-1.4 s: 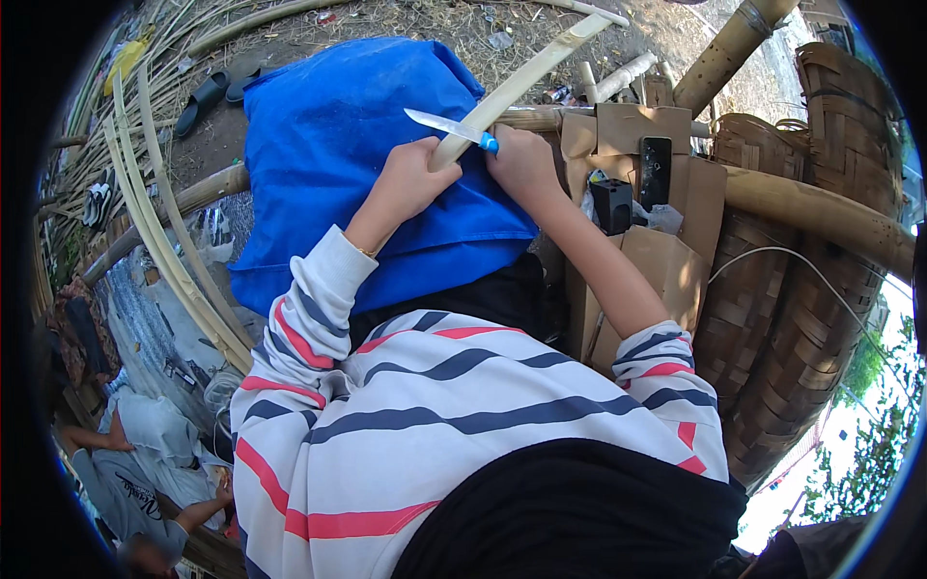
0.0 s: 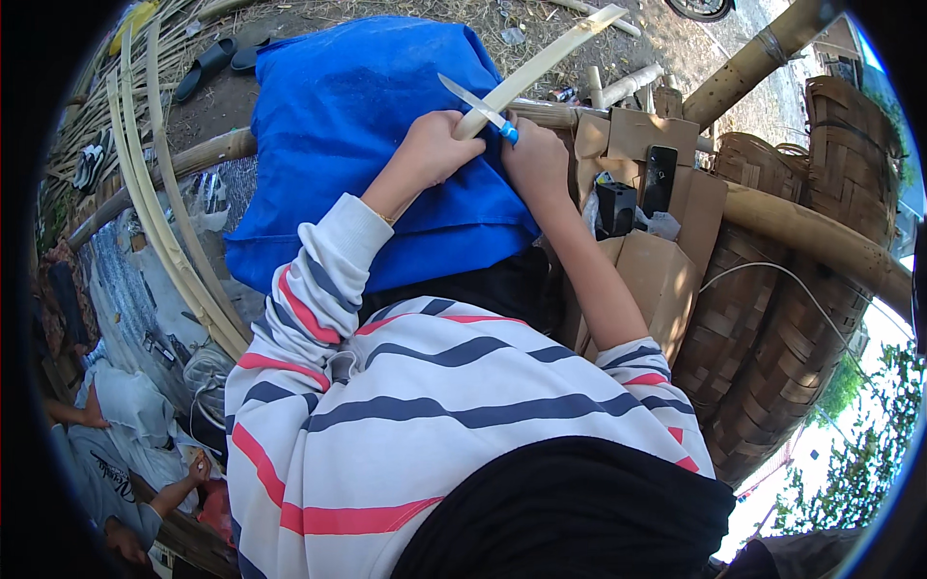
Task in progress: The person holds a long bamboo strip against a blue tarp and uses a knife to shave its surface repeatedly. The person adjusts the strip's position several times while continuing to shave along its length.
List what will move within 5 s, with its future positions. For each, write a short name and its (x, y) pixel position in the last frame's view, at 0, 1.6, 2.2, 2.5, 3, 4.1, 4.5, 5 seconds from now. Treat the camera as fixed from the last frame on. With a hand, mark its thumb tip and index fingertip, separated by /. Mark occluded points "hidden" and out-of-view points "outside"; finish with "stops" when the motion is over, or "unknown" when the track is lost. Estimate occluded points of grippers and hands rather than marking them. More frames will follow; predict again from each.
long pale bamboo strip: (471, 124) (457, 130) (461, 130) (466, 132) (463, 130) (451, 133) (454, 135) (448, 122)
knife with blue handle: (490, 114) (570, 68) (589, 59) (593, 50) (583, 41) (554, 42) (584, 34) (564, 25)
left hand: (477, 144)/(465, 143) (469, 144)/(452, 142) (471, 147)/(451, 147) (474, 146)/(455, 147) (471, 148)/(455, 149) (467, 149)/(451, 152) (463, 151)/(451, 154) (462, 144)/(442, 145)
right hand: (507, 117)/(516, 139) (544, 81)/(547, 99) (577, 70)/(580, 85) (577, 66)/(581, 76) (586, 59)/(591, 61) (578, 48)/(581, 55) (588, 42)/(589, 56) (582, 34)/(583, 41)

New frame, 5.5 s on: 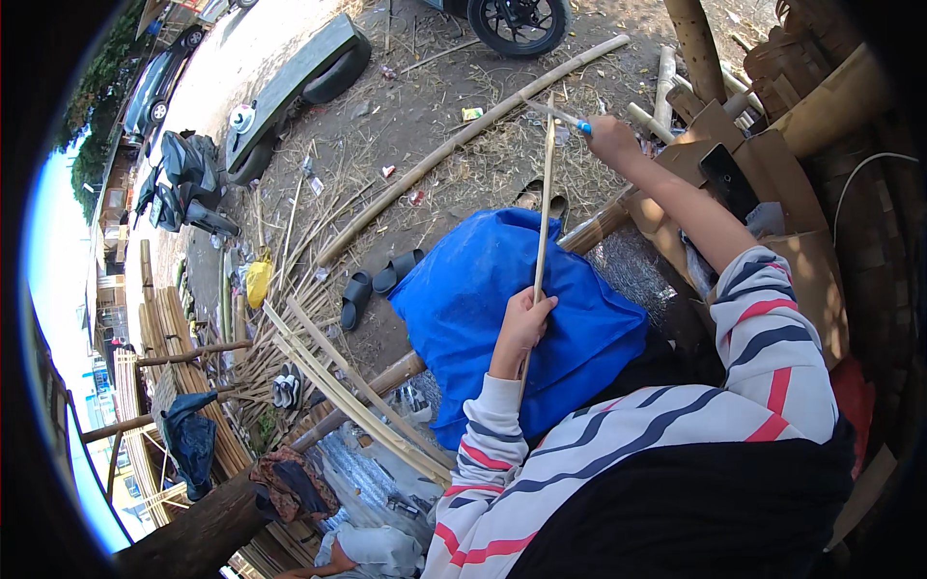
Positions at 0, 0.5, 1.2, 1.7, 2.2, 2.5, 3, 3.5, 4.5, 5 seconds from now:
long pale bamboo strip: (539, 285) (532, 286) (549, 277) (559, 267) (559, 264) (559, 264) (563, 267) (558, 273) stops
knife with blue handle: (572, 120) (568, 112) (583, 242) (571, 256) (559, 257) (584, 217) (584, 212) (558, 244) (568, 198) (567, 202)
left hand: (555, 299)/(542, 308) (552, 294)/(539, 304) (565, 287)/(559, 294) (572, 281)/(570, 284) (570, 275)/(572, 278) (569, 278)/(570, 281) (567, 283)/(565, 283) (567, 286)/(558, 287) stops
right hand: (575, 131)/(583, 139) (576, 128)/(584, 133) (576, 251)/(587, 260) (573, 266)/(582, 268) (573, 258)/(578, 255) (579, 224)/(588, 227) (584, 226)/(593, 222) (580, 241)/(590, 240) (587, 204)/(595, 207) (585, 214)/(595, 212)

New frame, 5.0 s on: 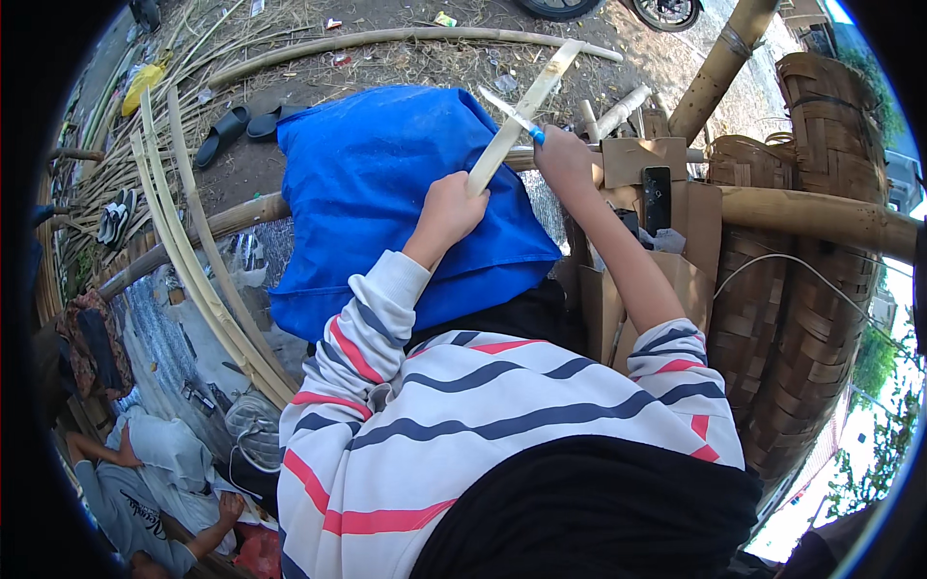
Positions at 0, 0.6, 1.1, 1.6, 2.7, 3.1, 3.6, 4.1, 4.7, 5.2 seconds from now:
knife with blue handle: (524, 123) (534, 117) (542, 111) (507, 148) (527, 121) (607, 75) (570, 129) (531, 137) (527, 132) (500, 164)
right hand: (534, 142)/(541, 147) (544, 137)/(548, 142) (552, 128)/(556, 134) (539, 134)/(544, 136) (562, 105)/(563, 104) (596, 96)/(599, 102) (558, 131)/(563, 144) (515, 147)/(519, 159) (533, 141)/(541, 155) (518, 156)/(526, 169)

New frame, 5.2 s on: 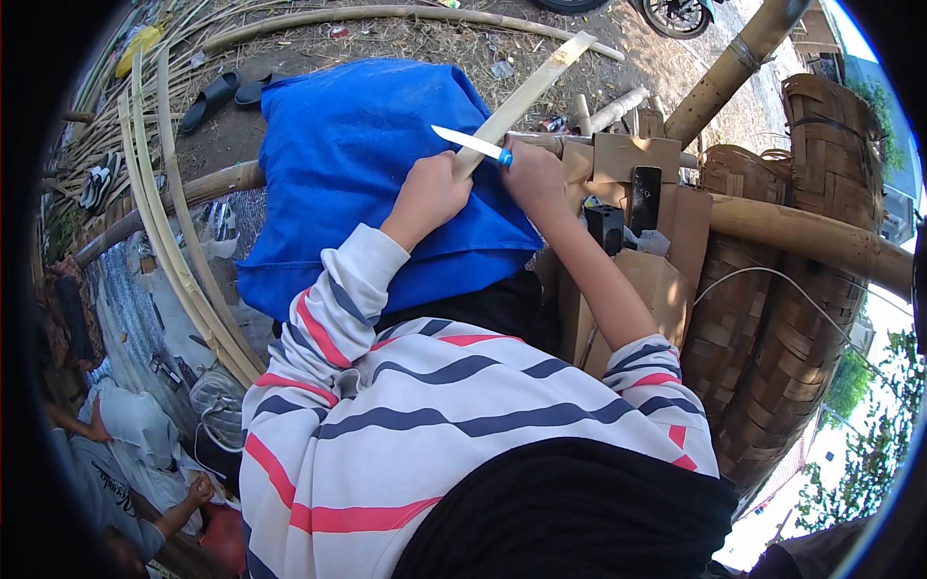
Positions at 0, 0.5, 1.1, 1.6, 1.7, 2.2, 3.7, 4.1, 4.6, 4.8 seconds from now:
knife with blue handle: (487, 148) (524, 126) (512, 117) (503, 119) (523, 103) (504, 117) (563, 85) (495, 123) (561, 69) (524, 85)
right hand: (507, 141)/(513, 155) (531, 133)/(536, 146) (519, 119)/(524, 138) (527, 114)/(531, 131) (529, 113)/(534, 128) (522, 116)/(528, 132) (553, 102)/(557, 108) (532, 102)/(537, 102) (575, 86)/(575, 90) (544, 95)/(544, 91)

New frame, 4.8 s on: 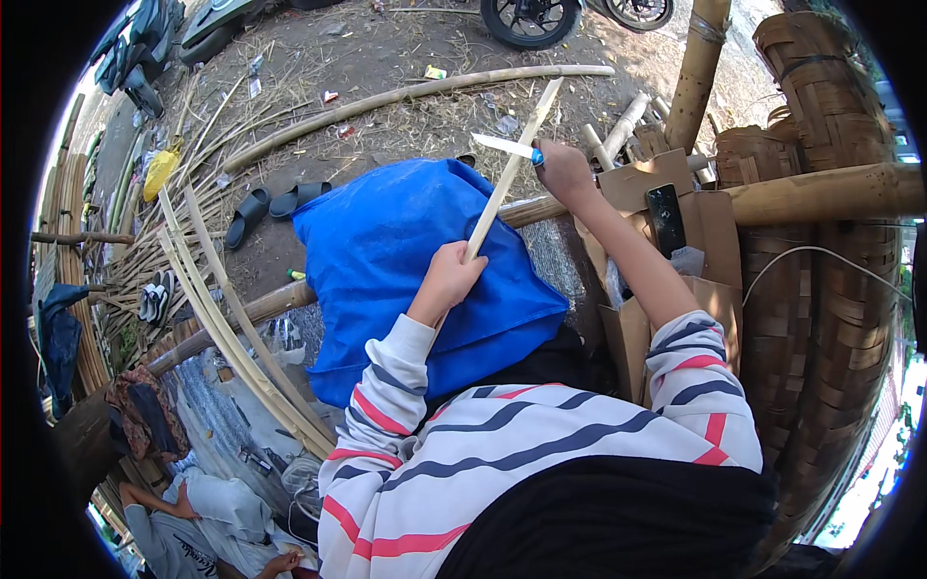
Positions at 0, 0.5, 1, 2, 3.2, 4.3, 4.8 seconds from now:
long pale bamboo strip: (474, 246) (481, 243) (500, 248) (485, 236) (487, 253) (490, 243) (484, 236)
knife with blue handle: (520, 149) (552, 151) (530, 218) (508, 170) (575, 130) (506, 208) (499, 187)
right hand: (541, 152)/(541, 148) (544, 155)/(549, 172) (531, 226)/(540, 236) (530, 178)/(531, 186) (578, 140)/(578, 145) (523, 216)/(530, 225) (520, 192)/(524, 199)

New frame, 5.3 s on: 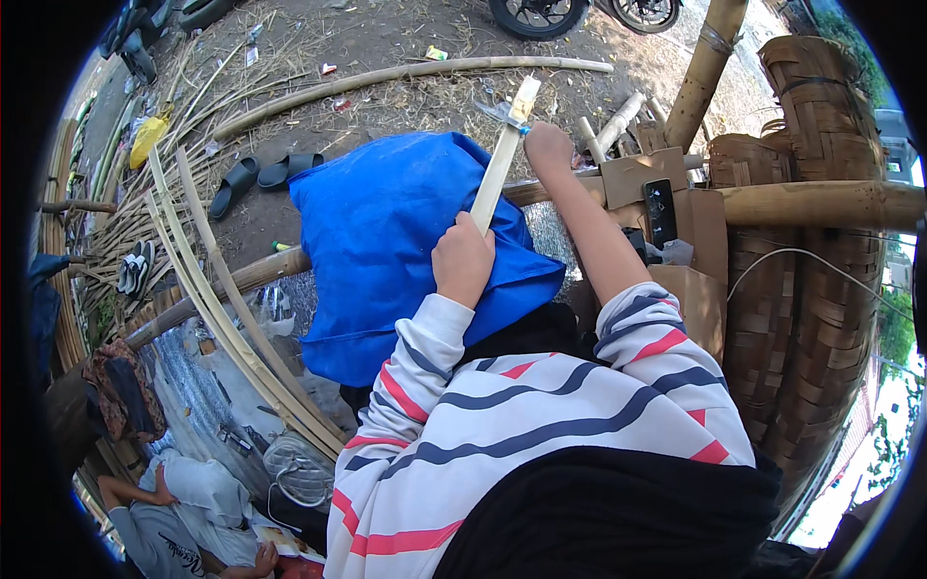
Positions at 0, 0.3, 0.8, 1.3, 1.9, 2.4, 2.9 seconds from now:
knife with blue handle: (513, 123) (514, 118) (562, 123) (510, 157) (546, 125) (536, 135) (516, 159)
right hand: (536, 131)/(537, 137) (535, 113)/(536, 128) (546, 137)/(543, 153) (514, 185)/(529, 177) (565, 138)/(580, 142) (564, 133)/(579, 139) (556, 141)/(572, 144)

